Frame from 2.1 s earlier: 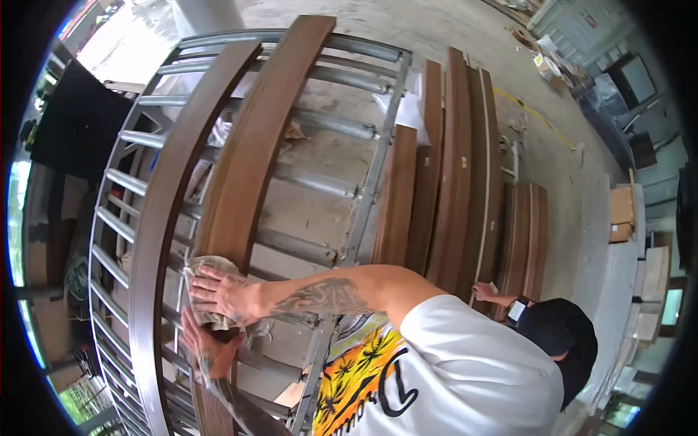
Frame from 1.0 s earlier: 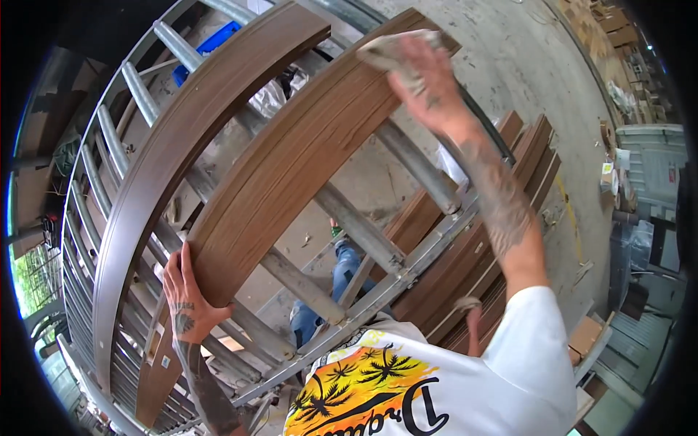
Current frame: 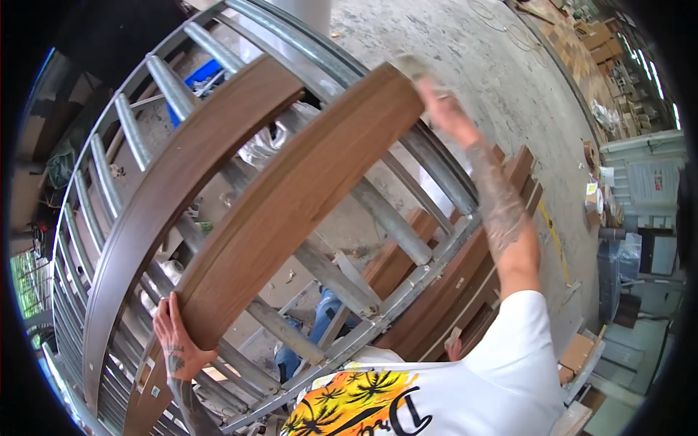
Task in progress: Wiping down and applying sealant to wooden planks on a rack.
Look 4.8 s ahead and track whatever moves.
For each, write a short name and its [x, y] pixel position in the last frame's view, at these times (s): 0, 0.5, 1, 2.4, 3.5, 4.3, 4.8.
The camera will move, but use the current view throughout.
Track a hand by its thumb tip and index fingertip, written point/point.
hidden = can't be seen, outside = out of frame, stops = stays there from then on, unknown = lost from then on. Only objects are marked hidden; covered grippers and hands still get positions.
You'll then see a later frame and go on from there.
beige wiping cloth: [410, 70] [262, 192] [389, 77] [155, 350] [178, 307] [311, 137] [394, 72]
left hand: [209, 349]/[170, 294] [211, 353]/[170, 296] [219, 342]/[174, 294] [150, 386]/[132, 378] [147, 386]/[132, 375] [142, 378]/[126, 372] [159, 330]/[148, 317]
right hand: [418, 85]/[406, 75] [260, 222]/[232, 202] [383, 82]/[373, 60] [169, 343]/[144, 348] [198, 307]/[161, 309] [315, 163]/[299, 128] [387, 84]/[390, 62]

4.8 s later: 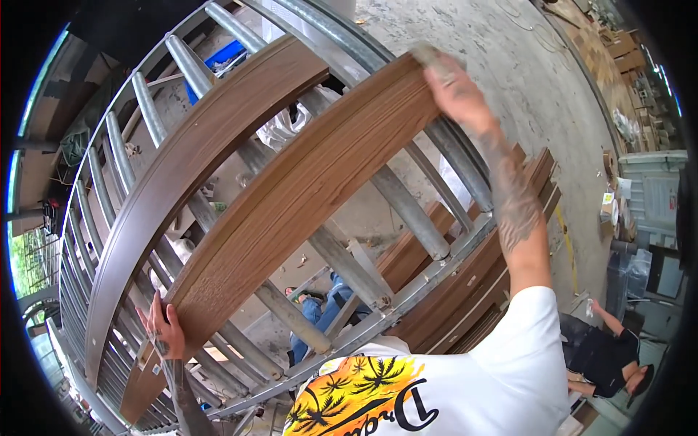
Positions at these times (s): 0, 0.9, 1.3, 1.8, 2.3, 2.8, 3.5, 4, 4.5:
beige wiping cloth: [429, 59] [349, 279] [274, 267] [361, 176] [264, 260] [220, 304] [244, 281] [337, 170] [309, 175]
left hand: [167, 303]/[157, 290] [337, 299]/[331, 281] [227, 331]/[180, 305] [227, 314]/[184, 271] [234, 306]/[190, 262] [203, 324]/[174, 283] [202, 330]/[171, 281] [228, 314]/[194, 249] [246, 247]/[239, 179]
right hand: [422, 71]/[425, 49] [367, 280]/[344, 256] [289, 277]/[256, 262] [369, 190]/[343, 179] [277, 262]/[248, 265] [242, 314]/[215, 318] [259, 297]/[229, 301] [316, 195]/[345, 152] [277, 208]/[317, 170]

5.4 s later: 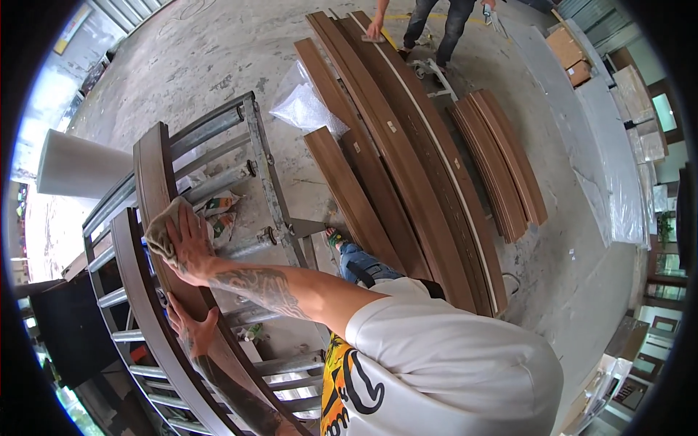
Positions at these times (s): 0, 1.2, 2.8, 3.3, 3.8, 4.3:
beige wiping cloth: [170, 231] [169, 160] [166, 134] [161, 196] [206, 279] [256, 369]
left hand: [212, 310]/[166, 290] [233, 314]/[179, 297] [225, 271]/[172, 262] [243, 315]/[189, 314] [270, 379]/[215, 379] [276, 395]/[226, 395]
right hand: [167, 257]/[172, 214] [168, 190]/[173, 153] [188, 123]/[169, 119] [169, 198]/[152, 196] [220, 268]/[194, 282] [268, 352]/[252, 375]

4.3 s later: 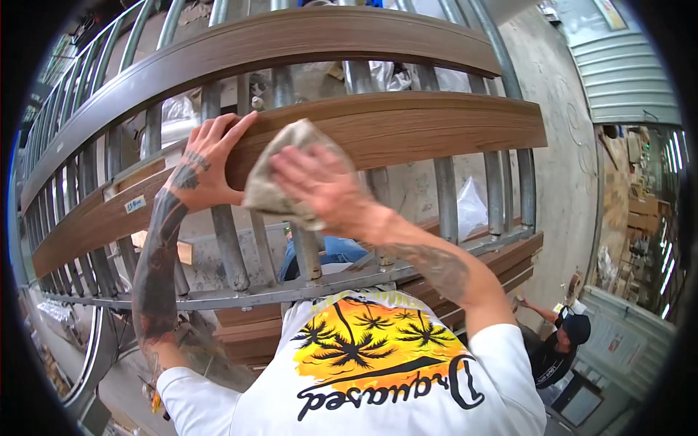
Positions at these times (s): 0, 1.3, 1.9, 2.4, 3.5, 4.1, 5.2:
beige wiping cloth: [294, 174] [257, 258] [331, 152] [308, 169] [160, 204] [132, 259] [220, 289]
left hand: [245, 192]/[256, 111] [178, 250]/[176, 226] [239, 274]/[230, 248] [126, 244]/[92, 203] [125, 230]/[99, 186] [119, 231]/[100, 190] [132, 262]/[126, 234]
right hand: [317, 199]/[290, 171] [263, 259]/[248, 241] [343, 183]/[322, 150] [331, 195]/[298, 178] [179, 231]/[157, 224] [138, 283]/[123, 270] [226, 299]/[217, 260]

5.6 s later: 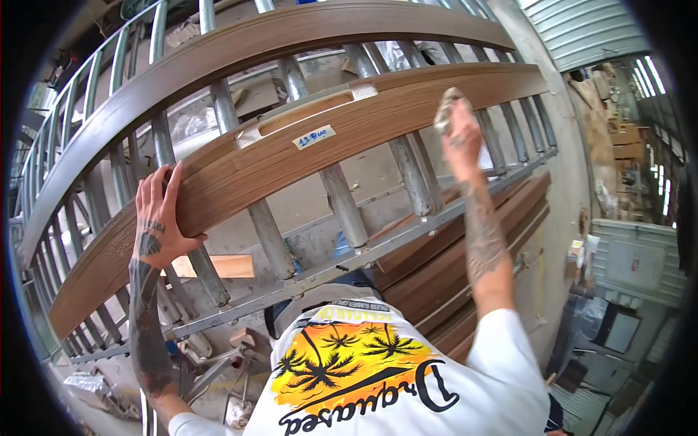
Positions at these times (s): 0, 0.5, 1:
beige wiping cloth: [448, 111] [407, 149] [260, 245]
left hand: [192, 240]/[177, 164] [176, 254]/[160, 180] [174, 256]/[154, 184]
right hand: [443, 127]/[445, 102] [408, 156]/[408, 122] [256, 244]/[248, 209]

